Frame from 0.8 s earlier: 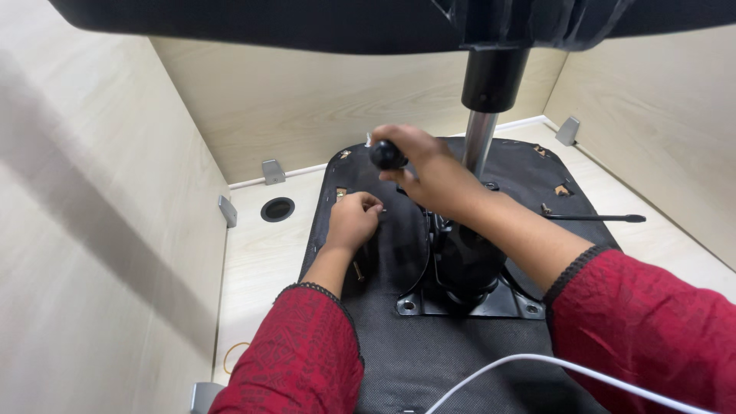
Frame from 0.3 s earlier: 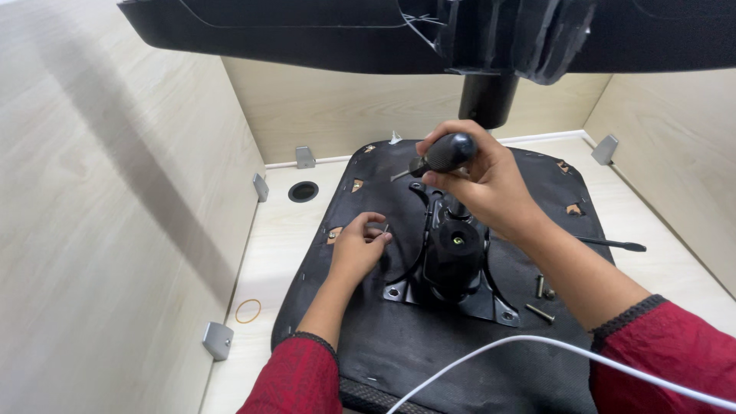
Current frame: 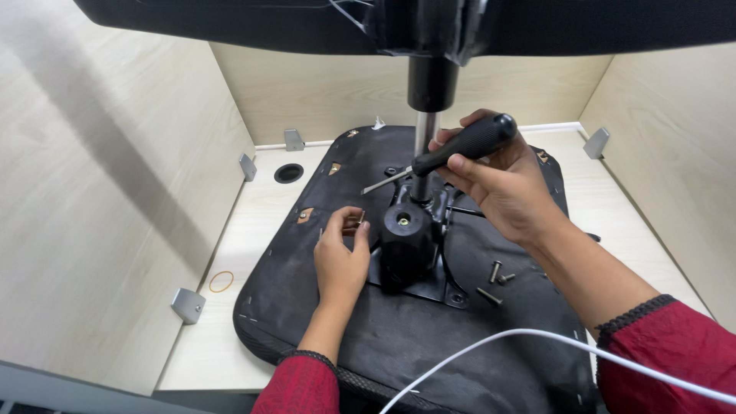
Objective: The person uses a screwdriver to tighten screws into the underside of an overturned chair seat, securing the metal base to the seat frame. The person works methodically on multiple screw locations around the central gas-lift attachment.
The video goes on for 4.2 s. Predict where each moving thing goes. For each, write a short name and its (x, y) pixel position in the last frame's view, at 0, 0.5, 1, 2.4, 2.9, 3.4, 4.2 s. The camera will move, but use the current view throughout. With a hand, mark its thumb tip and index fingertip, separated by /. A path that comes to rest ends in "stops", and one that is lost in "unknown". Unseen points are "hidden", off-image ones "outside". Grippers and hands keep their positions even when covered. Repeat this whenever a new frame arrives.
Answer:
black-handled screwdriver: (446, 153) (536, 175) (567, 177) (507, 190) stops
short metal screw: (361, 219) hidden hidden hidden hidden (490, 287) (490, 287)
left hand: (363, 227)/(357, 216) (405, 274)/(401, 274) (484, 276)/(480, 267) (480, 262)/(482, 234) (480, 261)/(473, 218) (476, 285)/(475, 249) (396, 273)/(389, 252)
right hand: (453, 161)/(462, 124) (567, 169)/(576, 140) (614, 168)/(609, 171) (541, 208)/(535, 198) (545, 213)/(535, 207) (528, 249)/(517, 241) (528, 261)/(516, 242)

